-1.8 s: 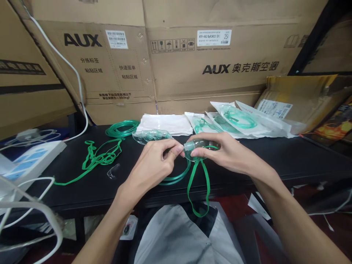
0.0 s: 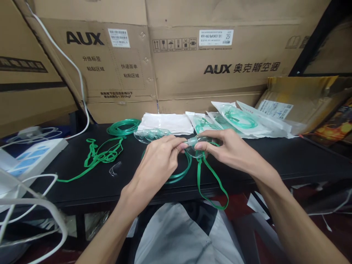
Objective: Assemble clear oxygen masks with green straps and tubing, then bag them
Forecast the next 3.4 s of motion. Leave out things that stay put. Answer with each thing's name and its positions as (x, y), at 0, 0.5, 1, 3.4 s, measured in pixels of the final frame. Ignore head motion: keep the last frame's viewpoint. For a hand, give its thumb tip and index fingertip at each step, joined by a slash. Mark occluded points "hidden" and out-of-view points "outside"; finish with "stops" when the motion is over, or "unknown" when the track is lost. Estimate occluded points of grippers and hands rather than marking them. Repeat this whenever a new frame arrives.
clear oxygen mask with green strap: (198, 146) (199, 145) (195, 145) (198, 167)
coiled green tubing: (174, 168) (175, 167) (175, 167) (214, 210)
left hand: (182, 145)/(190, 146) (183, 143)/(186, 145) (177, 144)/(181, 152) unknown
right hand: (195, 144)/(197, 148) (195, 143)/(202, 152) (191, 145)/(192, 146) (211, 199)/(184, 195)

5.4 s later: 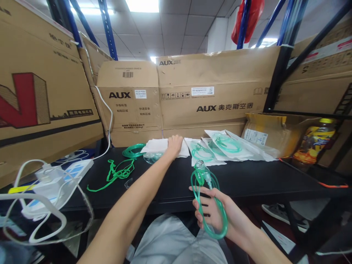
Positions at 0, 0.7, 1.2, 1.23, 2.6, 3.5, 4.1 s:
clear oxygen mask with green strap: (201, 173) (239, 161) (216, 178) (216, 178) (195, 190) (197, 190) (187, 178)
coiled green tubing: (210, 205) (249, 204) (232, 221) (232, 221) (222, 229) (223, 213) (212, 208)
white and clear packaging bag: (166, 147) (175, 175) (172, 173) (172, 173) (168, 172) (161, 182) (175, 179)
left hand: (185, 147)/(182, 141) (184, 196)/(186, 194) (182, 196)/(188, 192) (182, 195)/(187, 191) (184, 179)/(190, 175) (190, 187)/(198, 180) (202, 193)/(210, 187)
right hand: (205, 191)/(192, 188) (244, 188)/(225, 184) (225, 205)/(206, 203) (225, 206)/(205, 203) (205, 207)/(201, 223) (204, 194)/(212, 220) (201, 189)/(195, 205)

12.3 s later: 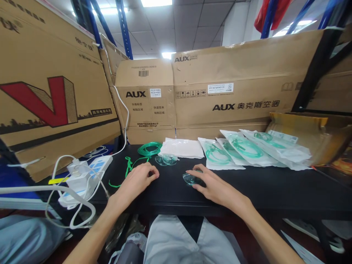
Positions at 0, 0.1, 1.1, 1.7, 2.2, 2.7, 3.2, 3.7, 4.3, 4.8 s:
clear oxygen mask: (192, 179) (192, 180) (191, 177) (191, 178) (192, 174) (193, 167) (194, 166) (196, 168) (196, 171) (193, 172)
small metal nose clip: hidden hidden hidden hidden hidden (187, 159) (192, 161) (194, 164) (195, 166) (195, 167)
left hand: (157, 175)/(158, 178) (165, 174)/(166, 178) (182, 175)/(184, 179) (185, 177)/(186, 175) (186, 173)/(185, 169) (189, 161)/(191, 167) (190, 161)/(193, 166) (193, 165)/(196, 159) (195, 168)/(195, 168) (196, 170)/(193, 171)
right hand: (196, 184)/(186, 173) (196, 183)/(188, 172) (194, 183)/(191, 170) (193, 183)/(189, 171) (193, 179)/(188, 167) (192, 173)/(189, 161) (199, 161)/(197, 163) (197, 166)/(194, 163) (197, 169)/(197, 170) (197, 170)/(199, 170)

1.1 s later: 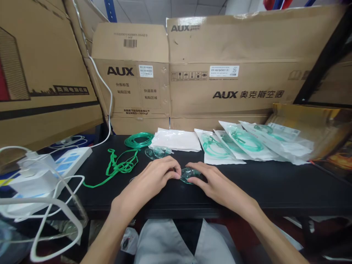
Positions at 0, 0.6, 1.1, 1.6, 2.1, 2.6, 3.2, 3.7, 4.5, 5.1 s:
clear oxygen mask: (189, 175) (189, 175) (190, 171) (193, 162) (195, 163) (199, 165) (199, 168) (195, 171) (194, 170) (193, 168)
small metal nose clip: hidden hidden hidden (185, 152) (192, 155) (196, 159) (196, 161) (197, 163) (196, 167) (194, 165)
left hand: (178, 171)/(179, 177) (181, 174)/(182, 171) (183, 169)/(180, 164) (187, 154)/(189, 162) (190, 155)/(192, 161) (193, 160)/(197, 153) (195, 164)/(195, 164) (197, 167)/(193, 168) (197, 167)/(196, 170) (196, 166)/(193, 168)
right hand: (191, 180)/(188, 165) (191, 181)/(186, 167) (191, 177)/(185, 162) (192, 170)/(188, 154) (201, 156)/(197, 158) (200, 162)/(195, 158) (199, 166)/(198, 167) (200, 167)/(201, 167) (198, 170)/(199, 170) (194, 168)/(195, 169)

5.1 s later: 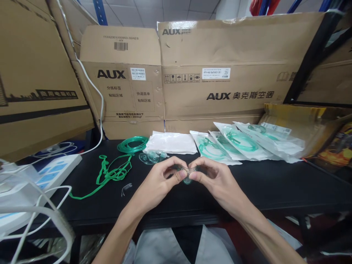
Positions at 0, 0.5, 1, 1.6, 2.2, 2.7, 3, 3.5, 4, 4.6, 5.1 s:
clear oxygen mask: (187, 175) (186, 179) (194, 183) (195, 182) (203, 182) (203, 182) (203, 182) hidden hidden hidden hidden
green elastic strap: (115, 173) (115, 173) (115, 173) (121, 171) (122, 153) (140, 161) (144, 157) (146, 154) (152, 169) (168, 177) (171, 177)
left hand: (190, 171)/(188, 174) (190, 173)/(188, 175) (160, 163)/(160, 166) (123, 160)/(126, 162) (124, 139)/(128, 138) (145, 144)/(147, 141) (137, 141)/(140, 138) (120, 134)/(128, 131) (143, 144)/(148, 144) (166, 162)/(173, 157) (170, 157)/(171, 160)
right hand: (188, 174)/(190, 175) (188, 173)/(189, 174) (186, 184)/(185, 175) (189, 185)/(186, 173) (138, 169)/(139, 155) (147, 175)/(145, 167) (156, 174)/(156, 179) (179, 172)/(180, 177) (184, 171)/(179, 168) (169, 165)/(166, 165) (179, 170)/(173, 161)

